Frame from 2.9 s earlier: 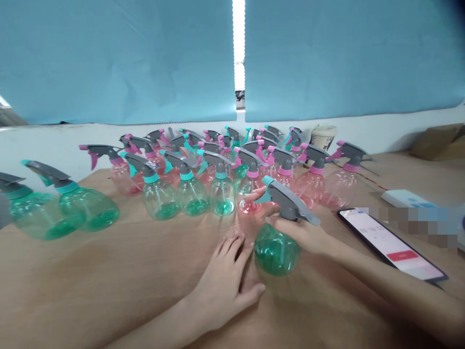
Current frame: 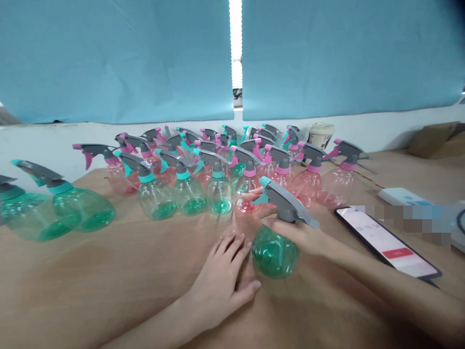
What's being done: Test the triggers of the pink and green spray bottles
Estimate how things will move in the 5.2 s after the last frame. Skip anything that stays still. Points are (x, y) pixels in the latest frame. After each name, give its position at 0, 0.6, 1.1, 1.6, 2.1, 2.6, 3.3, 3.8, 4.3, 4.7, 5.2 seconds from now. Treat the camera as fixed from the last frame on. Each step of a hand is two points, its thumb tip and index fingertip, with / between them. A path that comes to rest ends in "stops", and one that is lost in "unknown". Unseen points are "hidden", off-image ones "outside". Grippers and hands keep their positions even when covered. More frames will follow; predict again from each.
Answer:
right hand: (269, 222)/(254, 211) (269, 222)/(253, 208) (271, 222)/(258, 204) (270, 223)/(253, 197) (271, 222)/(263, 213) (271, 222)/(265, 214) (269, 222)/(254, 196) (268, 224)/(253, 189) (270, 223)/(255, 205) (270, 224)/(254, 191) (270, 224)/(255, 195)

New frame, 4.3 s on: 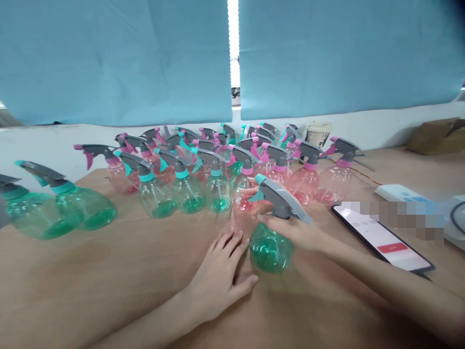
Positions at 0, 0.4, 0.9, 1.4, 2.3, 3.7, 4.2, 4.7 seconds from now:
green spray bottle: (272, 235) (273, 234) (273, 234) (275, 237) (268, 240) (91, 270) (112, 218) (116, 207)
green spray bottle: (155, 190) (155, 190) (155, 190) (155, 190) (155, 190) (155, 190) (155, 190) (150, 201)
right hand: (266, 219)/(251, 202) (266, 220)/(250, 188) (266, 220)/(252, 192) (266, 220)/(261, 205) (253, 218)/(247, 192) (25, 284)/(46, 227) (96, 176)/(115, 159) (119, 175)/(141, 178)

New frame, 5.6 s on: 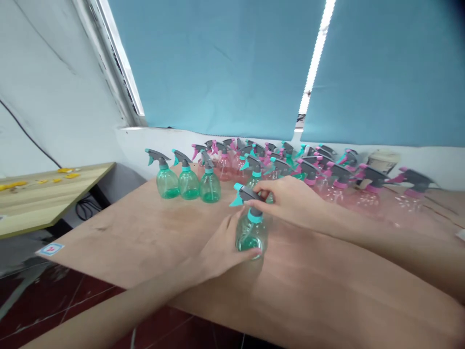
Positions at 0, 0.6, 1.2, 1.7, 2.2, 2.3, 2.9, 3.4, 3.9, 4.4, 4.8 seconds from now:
green spray bottle: (252, 230) (353, 260) (342, 247) (341, 241) (341, 235) (340, 233) stops
left hand: (260, 251)/(249, 206) (388, 306)/(364, 239) (361, 282)/(344, 228) (302, 241)/(301, 221) (301, 241)/(300, 223) stops
right hand: (250, 201)/(257, 201) (399, 269)/(372, 229) (355, 226)/(350, 211) unknown

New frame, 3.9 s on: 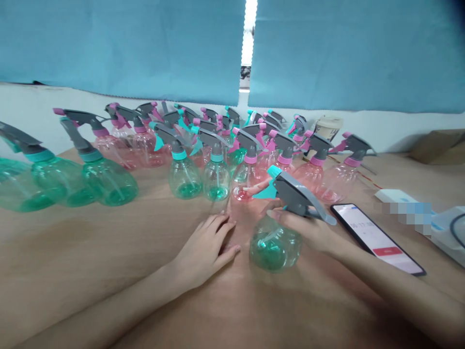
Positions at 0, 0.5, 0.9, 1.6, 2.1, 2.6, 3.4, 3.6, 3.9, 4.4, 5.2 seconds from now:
right hand: (271, 212)/(278, 220) (272, 214)/(263, 212) (273, 213)/(274, 217) (277, 214)/(266, 210) (270, 207)/(276, 213) (268, 207)/(266, 207) (271, 209)/(276, 215) (272, 209)/(275, 215) (270, 209)/(277, 218) (270, 208)/(276, 217) (274, 209)/(273, 210)

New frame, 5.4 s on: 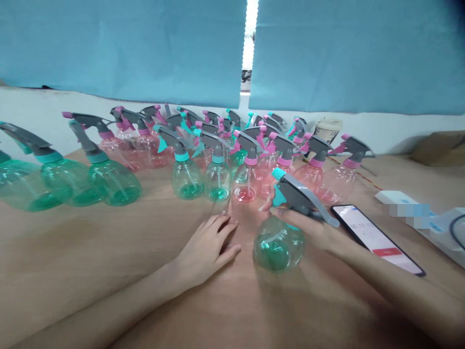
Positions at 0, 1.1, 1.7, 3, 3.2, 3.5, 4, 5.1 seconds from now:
right hand: (272, 209)/(269, 210) (268, 207)/(272, 214) (268, 208)/(273, 212) (270, 207)/(273, 209) (271, 207)/(273, 209) (274, 210)/(279, 216) (268, 209)/(273, 213) (270, 210)/(274, 214)

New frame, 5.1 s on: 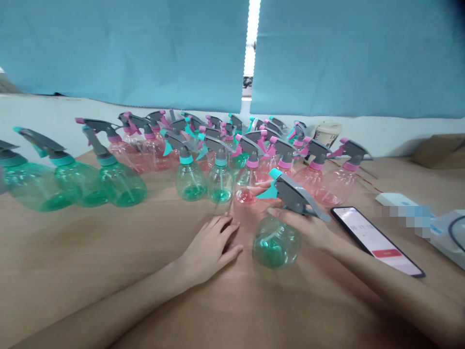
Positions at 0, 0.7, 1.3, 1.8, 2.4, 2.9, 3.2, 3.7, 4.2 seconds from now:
green spray bottle: (279, 230) (282, 233) (280, 231) (280, 231) (269, 233) (178, 226) (139, 213) (141, 193) (148, 186)
left hand: (241, 247)/(241, 226) (240, 247)/(240, 226) (241, 247)/(241, 226) (241, 247)/(241, 226) (245, 262)/(247, 228) (195, 247)/(177, 213) (155, 234)/(132, 205) (136, 219)/(123, 200) (134, 223)/(131, 203)
right hand: (271, 210)/(274, 214) (277, 213)/(272, 214) (271, 209)/(263, 203) (269, 210)/(268, 208) (257, 209)/(254, 203) (157, 196)/(172, 199) (118, 208)/(140, 196) (126, 188)/(150, 178) (135, 180)/(154, 172)

